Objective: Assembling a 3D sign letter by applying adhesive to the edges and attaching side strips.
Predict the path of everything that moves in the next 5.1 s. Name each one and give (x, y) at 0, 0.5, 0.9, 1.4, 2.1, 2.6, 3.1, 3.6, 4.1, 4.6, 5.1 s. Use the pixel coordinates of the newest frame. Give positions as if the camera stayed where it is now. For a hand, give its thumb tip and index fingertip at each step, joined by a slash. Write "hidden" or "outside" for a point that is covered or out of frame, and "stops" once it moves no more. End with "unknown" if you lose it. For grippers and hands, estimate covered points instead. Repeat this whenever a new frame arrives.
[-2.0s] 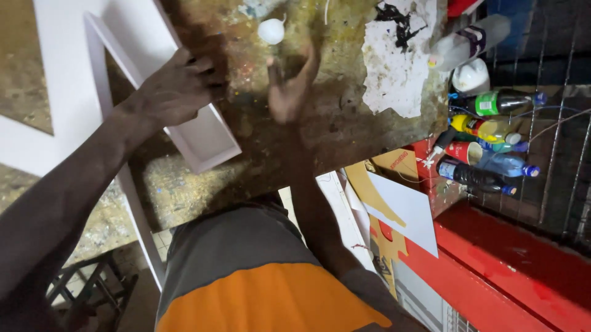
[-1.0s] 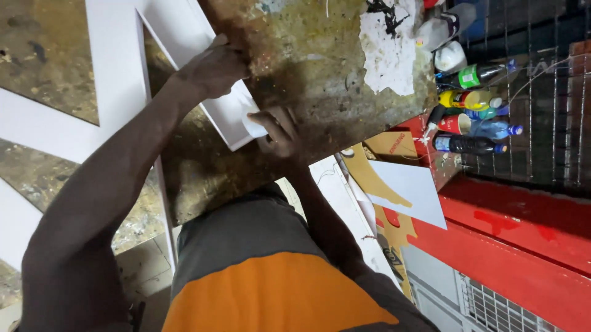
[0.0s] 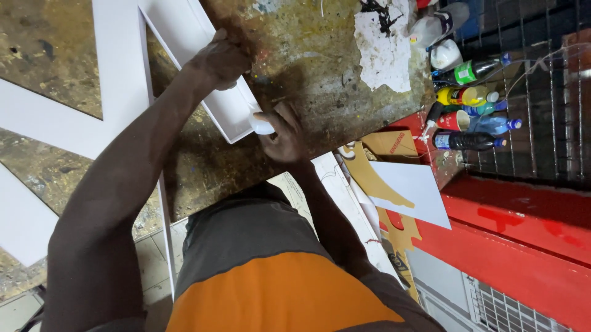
small white glue bottle with nozzle: (262, 124) (266, 124) (264, 118) (266, 115) (249, 98) (254, 107) (266, 114) (288, 115) (300, 63) (298, 51) (298, 51)
left hand: (224, 73)/(232, 83) (234, 73)/(245, 80) (238, 85)/(247, 74) (230, 61)/(238, 59) (242, 58)/(242, 58) (239, 78)/(244, 70) (242, 73)/(249, 66) (237, 73)/(245, 59) (217, 62)/(234, 60) (208, 64)/(228, 59) (209, 70)/(228, 63)
right hand: (267, 126)/(257, 115) (266, 124)/(261, 116) (259, 121)/(255, 114) (270, 101)/(258, 103) (249, 94)/(240, 89) (257, 109)/(247, 101) (259, 118)/(257, 103) (279, 119)/(292, 110) (290, 68)/(295, 54) (298, 77)/(300, 73) (250, 74)/(242, 67)

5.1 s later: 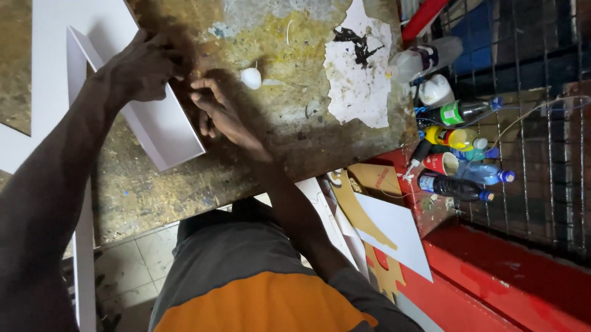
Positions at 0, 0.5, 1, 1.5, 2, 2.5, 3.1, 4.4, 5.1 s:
small white glue bottle with nozzle: (251, 77) (251, 77) (251, 77) (251, 77) (251, 77) (251, 77) (251, 77) (248, 73) (252, 100)
left hand: (161, 90)/(186, 83) (168, 92)/(187, 86) (171, 90)/(183, 81) (169, 88)/(182, 85) (171, 89)/(182, 83) (164, 87)/(164, 89) (166, 86)/(166, 90) (170, 99)/(207, 69) (183, 139)/(195, 138)
right hand: (194, 98)/(192, 89) (201, 105)/(201, 106) (193, 111)/(197, 96) (183, 107)/(194, 98) (183, 107)/(199, 91) (180, 106)/(197, 93) (181, 106)/(196, 95) (238, 84)/(278, 55) (245, 105)/(259, 93)

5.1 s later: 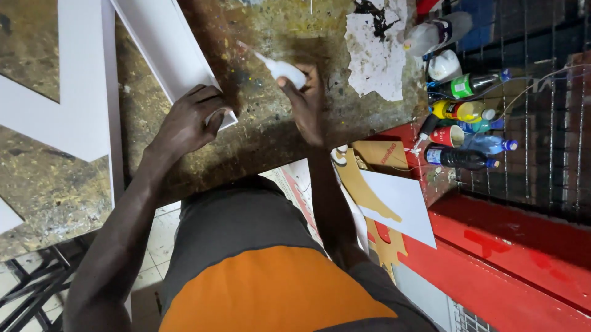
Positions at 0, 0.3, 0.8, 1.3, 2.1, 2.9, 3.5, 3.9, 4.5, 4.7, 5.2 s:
small white glue bottle with nozzle: (286, 74) (291, 99) (277, 99) (271, 104) (231, 95) (305, 65) (278, 63) stops
left hand: (222, 112)/(233, 111) (224, 113)/(230, 113) (224, 113)/(231, 113) (225, 113)/(233, 113) (217, 106)/(219, 82) (216, 107)/(226, 104) (232, 130)/(235, 124) (229, 132)/(232, 128) (229, 132)/(232, 124) (231, 131)/(233, 122) (229, 136)/(236, 112)
right hand: (279, 79)/(291, 67) (292, 96)/(291, 91) (267, 97)/(272, 93) (258, 106)/(266, 97) (216, 108)/(225, 91) (295, 68)/(313, 62) (284, 91)/(290, 84) (246, 122)/(241, 115) stops

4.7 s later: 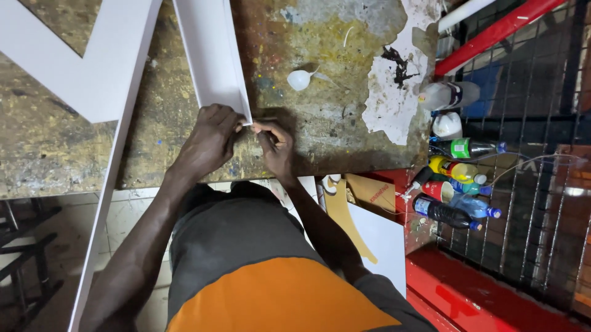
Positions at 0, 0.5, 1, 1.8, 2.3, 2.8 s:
left hand: (238, 132)/(243, 124) (236, 136)/(250, 115) (234, 132)/(244, 113) (240, 133)/(196, 104) stops

